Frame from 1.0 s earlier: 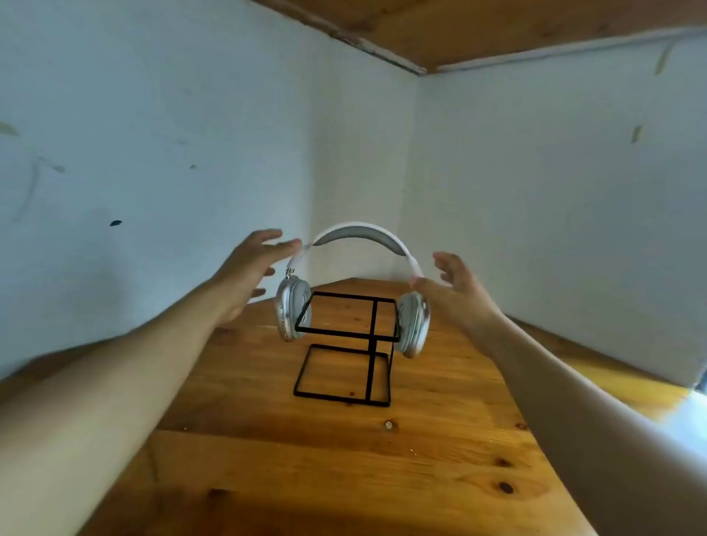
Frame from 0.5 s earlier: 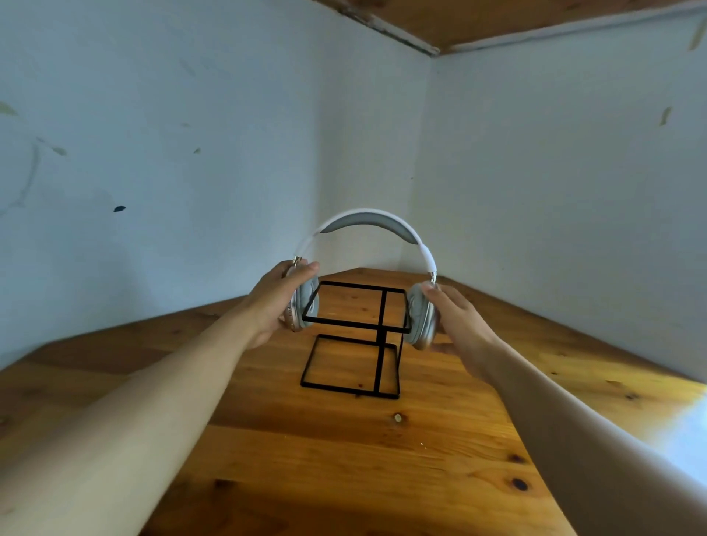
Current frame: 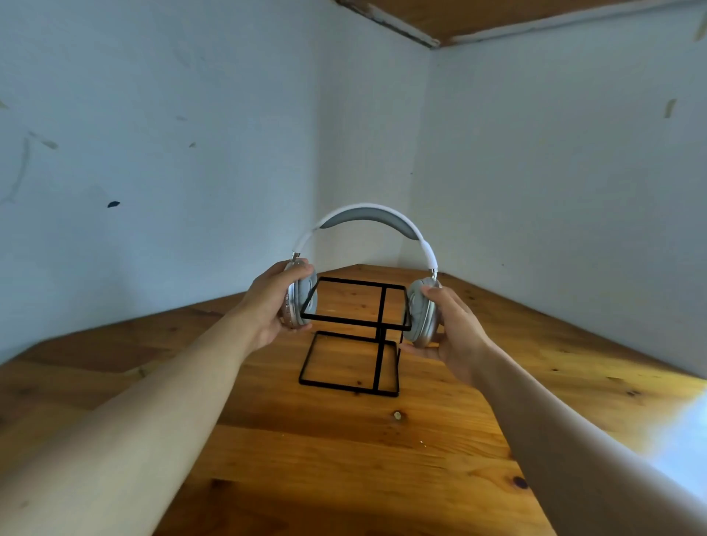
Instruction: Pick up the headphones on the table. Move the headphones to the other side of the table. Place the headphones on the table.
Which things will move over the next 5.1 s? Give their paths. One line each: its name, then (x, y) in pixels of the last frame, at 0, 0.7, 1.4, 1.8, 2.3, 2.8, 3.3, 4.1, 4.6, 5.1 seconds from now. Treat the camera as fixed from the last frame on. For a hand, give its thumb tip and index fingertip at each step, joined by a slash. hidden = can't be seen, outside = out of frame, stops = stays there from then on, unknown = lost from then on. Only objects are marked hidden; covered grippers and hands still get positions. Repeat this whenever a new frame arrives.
white and silver headphones: (362, 272) (367, 230) (434, 202) (485, 211) (543, 234) (549, 280) (542, 331) (545, 366) (544, 371) (543, 372)
left hand: (316, 268)/(314, 270) (313, 226)/(314, 226) (380, 201)/(376, 207) (451, 231)/(433, 218) (502, 266)/(489, 246) (519, 288)/(497, 290) (516, 319)/(489, 323) (512, 341)/(487, 349) (505, 343)/(488, 355) (498, 339)/(486, 352)
right hand: (420, 291)/(415, 288) (427, 258)/(425, 257) (488, 230)/(484, 233) (539, 236)/(531, 243) (582, 274)/(584, 268) (581, 313)/(581, 310) (570, 355)/(585, 364) (575, 381)/(598, 395) (572, 382)/(596, 397) (566, 381)/(598, 398)

